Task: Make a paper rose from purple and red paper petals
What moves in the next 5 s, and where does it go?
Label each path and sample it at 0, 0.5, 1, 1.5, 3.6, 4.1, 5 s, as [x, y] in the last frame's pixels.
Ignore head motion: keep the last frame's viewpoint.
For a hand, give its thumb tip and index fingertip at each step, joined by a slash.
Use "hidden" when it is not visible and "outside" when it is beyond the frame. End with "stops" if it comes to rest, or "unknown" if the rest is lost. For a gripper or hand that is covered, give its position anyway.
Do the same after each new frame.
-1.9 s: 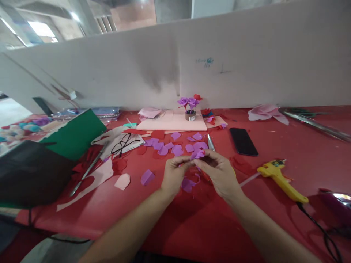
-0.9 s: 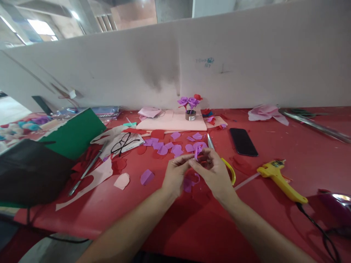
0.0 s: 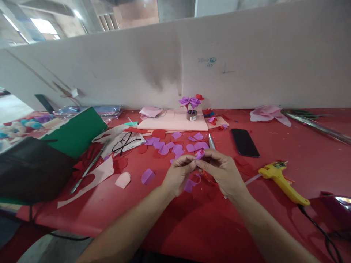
purple paper rose on a stick: [200, 155] [197, 160] [199, 158] [200, 154] [186, 149] [187, 150] [191, 154]
left hand: [199, 163]/[196, 162] [198, 164]/[194, 161] [199, 163]/[195, 161] [197, 161]/[194, 158] [184, 152]/[187, 153] [184, 152]/[187, 155] [186, 156]/[191, 156]

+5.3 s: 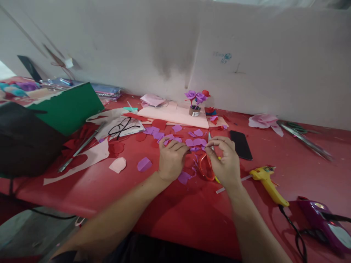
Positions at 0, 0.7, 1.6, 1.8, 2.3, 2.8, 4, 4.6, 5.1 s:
left hand: [188, 150]/[192, 152] [189, 151]/[191, 152] [190, 151]/[192, 152] [189, 151]/[192, 153] [190, 151]/[193, 153] [188, 148]/[192, 150] [191, 148]/[194, 148] [190, 149]/[192, 149] [196, 152]/[193, 152]
right hand: [205, 147]/[204, 148] [201, 150]/[199, 151] [207, 147]/[204, 148] [201, 151]/[199, 150] [207, 148]/[205, 150] [218, 144]/[216, 145] [195, 154]/[196, 157] [195, 154]/[196, 160] [191, 155]/[189, 154]

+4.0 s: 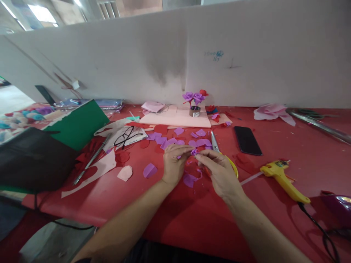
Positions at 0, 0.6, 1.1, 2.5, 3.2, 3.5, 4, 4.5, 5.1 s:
purple paper rose on a stick: [194, 153] [194, 152] [193, 148] [192, 150] [192, 153] [191, 152] [193, 149] [171, 130] [140, 118]
left hand: [192, 150]/[195, 150] [192, 150]/[194, 150] [198, 154]/[195, 154] [198, 158]/[197, 154] [198, 159]/[196, 157] [197, 160]/[195, 158] [199, 158]/[196, 157] [175, 135]/[175, 142] [149, 126]/[150, 130]
right hand: [196, 156]/[197, 158] [196, 155]/[199, 161] [193, 157]/[192, 156] [193, 158]/[191, 156] [192, 160]/[188, 157] [190, 161]/[188, 159] [191, 159]/[189, 156] [232, 137]/[228, 142] [196, 160]/[193, 160]

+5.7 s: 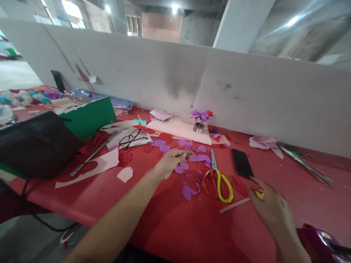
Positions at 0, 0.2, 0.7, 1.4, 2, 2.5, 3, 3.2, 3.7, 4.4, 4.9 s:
purple paper rose on a stick: [189, 146] [187, 147] [185, 162] [188, 193] [196, 192] [200, 197] [189, 191] stops
yellow hot glue gun: [261, 194] [266, 199] [266, 200] [271, 237] [252, 262] outside [217, 259] [212, 258] [197, 253] [189, 245] [192, 244]
purple paper petal: [179, 170] [179, 170] [179, 181] [180, 198] [185, 215] [186, 212] [181, 210] stops
left hand: [191, 155]/[193, 157] [188, 153]/[191, 156] [183, 167]/[182, 166] [186, 198]/[182, 200] [182, 204]/[185, 205] [187, 210]/[191, 209] [183, 204]/[184, 207] [181, 207]/[183, 206] [178, 204]/[181, 207] [179, 208]/[182, 207] [178, 208]/[182, 206]
right hand: [249, 185]/[248, 178] [264, 202]/[267, 199] [264, 205]/[267, 200] [257, 215]/[264, 219] [236, 233]/[238, 231] [238, 238]/[240, 238] [222, 243]/[220, 243] [216, 245]/[217, 252] [203, 249]/outside [200, 241]/outside [202, 241]/outside

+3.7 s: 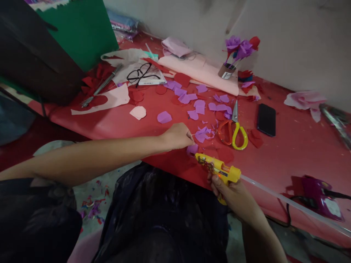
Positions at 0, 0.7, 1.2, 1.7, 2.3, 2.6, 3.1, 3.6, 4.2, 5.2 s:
purple paper rose on a stick: [202, 135] [202, 135] [202, 135] [202, 135] [202, 135] [202, 135] [202, 135] [202, 135] [203, 135] [202, 126]
yellow hot glue gun: [220, 171] [218, 166] [220, 166] [220, 166] [218, 165] [223, 166] [223, 166] [228, 168] [229, 166] [287, 157]
right hand: [211, 174]/[215, 190] [209, 169]/[214, 190] [211, 169]/[214, 187] [213, 169]/[215, 188] [210, 169]/[215, 187] [216, 170]/[217, 187] [213, 170]/[219, 191] [218, 170]/[227, 193] [216, 170]/[226, 193] [269, 159]/[277, 165]

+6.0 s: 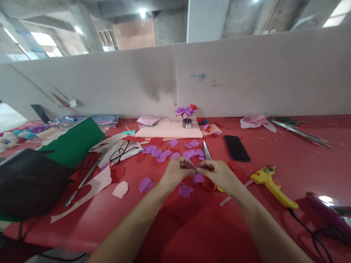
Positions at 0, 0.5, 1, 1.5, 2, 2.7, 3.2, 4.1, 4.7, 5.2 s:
purple paper rose on a stick: [190, 156] [192, 154] [201, 161] stops
purple paper petal: [199, 178] [207, 160] [204, 163] [204, 163] [204, 163] [203, 165] [204, 163] [204, 163] [203, 163] [201, 162]
left hand: [199, 171]/[193, 167] [191, 161]/[194, 165] [198, 167]/[196, 164] [198, 168]/[195, 164] [198, 168]/[195, 167] [199, 168]/[198, 166] [199, 169]/[198, 166] [199, 168]/[199, 164] stops
right hand: [198, 168]/[195, 170] [210, 156]/[209, 154] [208, 158]/[206, 157] [207, 158]/[206, 157] [207, 158]/[206, 157] [206, 158]/[205, 158] [211, 155]/[211, 155] [199, 166]/[198, 161] [199, 167]/[200, 163] [207, 161]/[207, 155]

